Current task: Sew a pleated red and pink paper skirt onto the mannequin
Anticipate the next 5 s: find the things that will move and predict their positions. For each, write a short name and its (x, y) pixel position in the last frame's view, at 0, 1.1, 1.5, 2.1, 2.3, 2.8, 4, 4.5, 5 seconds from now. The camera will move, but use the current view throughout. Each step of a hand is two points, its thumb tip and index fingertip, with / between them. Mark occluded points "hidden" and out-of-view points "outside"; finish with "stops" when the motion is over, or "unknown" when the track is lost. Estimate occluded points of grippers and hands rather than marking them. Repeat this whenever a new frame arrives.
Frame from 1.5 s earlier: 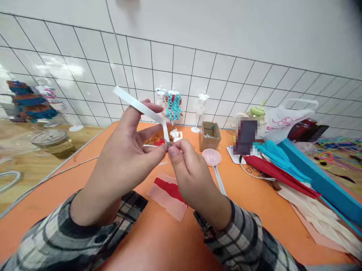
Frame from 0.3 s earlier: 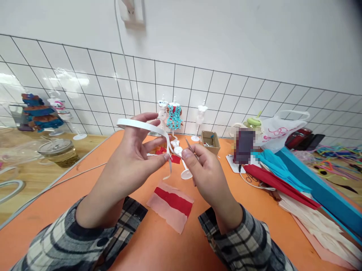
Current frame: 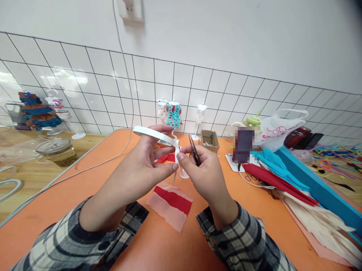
white tape roll: (154, 134) (145, 140) (143, 138) (136, 131) (136, 131) (136, 132) (139, 136) (136, 133) (147, 142)
black thread snips: (195, 151) (187, 155) (187, 154) (172, 155) (172, 158) (183, 166) (183, 165) (184, 160) (192, 153)
left hand: (182, 162)/(174, 131) (176, 156)/(168, 131) (172, 156)/(167, 130) (167, 149)/(156, 122) (168, 149)/(157, 122) (169, 151)/(157, 122) (170, 155)/(159, 120) (168, 153)/(157, 120) (178, 162)/(171, 128)
right hand: (177, 154)/(179, 159) (175, 156)/(177, 163) (173, 155)/(175, 155) (180, 154)/(176, 175) (180, 154)/(179, 179) (168, 161)/(172, 166) (167, 162)/(172, 166) (173, 157)/(175, 164) (177, 156)/(175, 156)

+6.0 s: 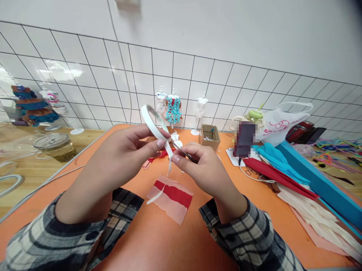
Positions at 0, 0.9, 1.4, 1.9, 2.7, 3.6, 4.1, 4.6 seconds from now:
white tape roll: (155, 125) (137, 115) (139, 115) (138, 116) (132, 118) (142, 121) (146, 124) (138, 119)
black thread snips: (186, 154) (195, 150) (169, 156) (169, 152) (170, 152) (195, 149) (190, 148) (172, 150)
left hand: (170, 140)/(173, 136) (164, 140)/(160, 122) (165, 137)/(158, 120) (166, 139)/(161, 121) (164, 144)/(157, 117) (168, 146)/(162, 120) (174, 151)/(167, 123) (170, 148)/(161, 119)
right hand: (173, 156)/(171, 162) (178, 149)/(177, 142) (174, 156)/(171, 173) (173, 153)/(170, 167) (172, 151)/(171, 168) (175, 152)/(176, 152) (176, 151)/(179, 153) (178, 152)/(174, 169)

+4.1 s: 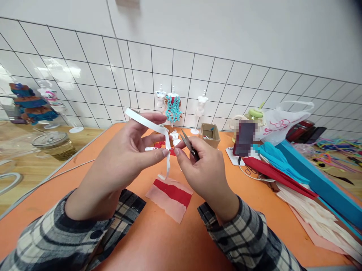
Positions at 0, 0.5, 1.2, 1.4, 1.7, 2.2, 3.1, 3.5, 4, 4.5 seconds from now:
white tape roll: (145, 121) (137, 116) (136, 116) (138, 117) (136, 116) (141, 118) (136, 116) (137, 117) (139, 119) (129, 117)
black thread snips: (189, 146) (172, 148) (170, 151) (171, 152) (171, 151) (171, 153) (170, 148) stops
left hand: (174, 149)/(167, 121) (169, 146)/(160, 116) (169, 145)/(161, 117) (169, 146)/(163, 117) (168, 147)/(161, 115) (167, 154)/(168, 119) (172, 146)/(161, 112) (172, 149)/(162, 111) (174, 147)/(162, 111) (159, 124)/(158, 121)
right hand: (176, 149)/(178, 151) (178, 150)/(174, 167) (174, 152)/(175, 170) (176, 151)/(175, 169) (178, 150)/(175, 169) (176, 151)/(174, 171) (171, 151)/(167, 163) (170, 153)/(169, 160) (171, 153)/(169, 160) (171, 152)/(169, 165)

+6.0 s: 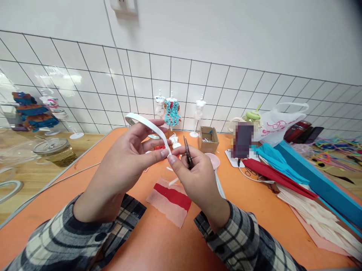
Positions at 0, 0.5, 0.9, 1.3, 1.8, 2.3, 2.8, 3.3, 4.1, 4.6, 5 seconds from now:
white tape roll: (145, 124) (145, 125) (133, 122) (140, 127) (139, 127) (140, 127) (140, 125) (136, 124) (149, 161) (164, 172) (171, 177)
black thread snips: (188, 154) (193, 149) (170, 155) (169, 154) (169, 151) (171, 151) (170, 151) (167, 156) (193, 181) (199, 189) (199, 189)
left hand: (172, 149)/(166, 123) (171, 153)/(168, 126) (169, 149)/(161, 121) (171, 154)/(168, 126) (173, 153)/(168, 123) (174, 153)/(167, 122) (172, 151)/(163, 120) (159, 132)/(161, 131) (151, 158)/(154, 154) (173, 178)/(173, 172) (183, 187)/(178, 183)
right hand: (169, 157)/(170, 161) (178, 149)/(177, 153) (176, 153)/(174, 175) (170, 156)/(172, 174) (169, 157)/(171, 169) (171, 157)/(173, 171) (171, 154)/(172, 167) (168, 156)/(166, 165) (193, 182)/(194, 183) (182, 186)/(179, 182) (176, 193)/(181, 195)

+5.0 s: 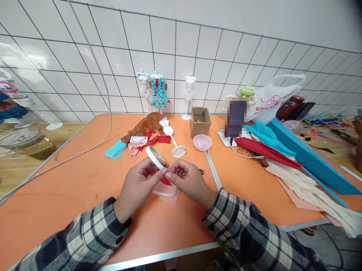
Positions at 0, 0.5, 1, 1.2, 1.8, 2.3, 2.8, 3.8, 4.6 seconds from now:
white tape roll: (157, 160) (156, 162) (163, 175) (162, 175) (132, 161) (133, 164) stops
red and pink paper piece: (168, 190) (168, 190) (168, 190) (168, 190) (168, 190) (191, 190) (181, 197) (179, 196) (171, 189)
slit white tape strip: hidden hidden hidden hidden (196, 156) (218, 150) (217, 160) (226, 166) (226, 166)
left hand: (171, 169)/(166, 165) (172, 173)/(165, 165) (171, 176)/(168, 169) (172, 183)/(167, 175) (141, 170)/(137, 171) (183, 230)/(190, 204) (176, 220)/(174, 209) (170, 197)/(178, 195) (155, 177)/(159, 174)
right hand: (165, 175)/(171, 177) (166, 176)/(167, 178) (174, 182)/(165, 187) (170, 184)/(168, 189) (201, 147)/(202, 147) (216, 152)/(216, 148) (208, 163)/(211, 156) (228, 164)/(231, 161) (180, 175)/(176, 169)

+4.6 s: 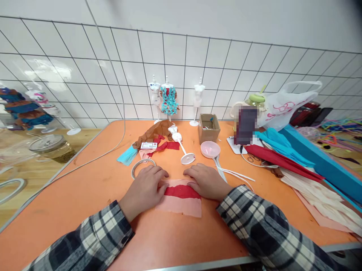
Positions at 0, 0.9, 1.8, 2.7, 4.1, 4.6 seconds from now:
red and pink paper piece: (181, 196) (184, 193) (181, 191) (180, 176) stops
left hand: (165, 183)/(169, 180) (174, 193)/(181, 181) (188, 221)/(179, 204) (186, 206)/(184, 189) (172, 189)/(172, 194) (180, 207)/(183, 208)
right hand: (190, 182)/(186, 176) (200, 185)/(195, 187) (198, 185)/(195, 189) (196, 190)/(195, 193) (193, 189)/(192, 192) (191, 188)/(193, 192)

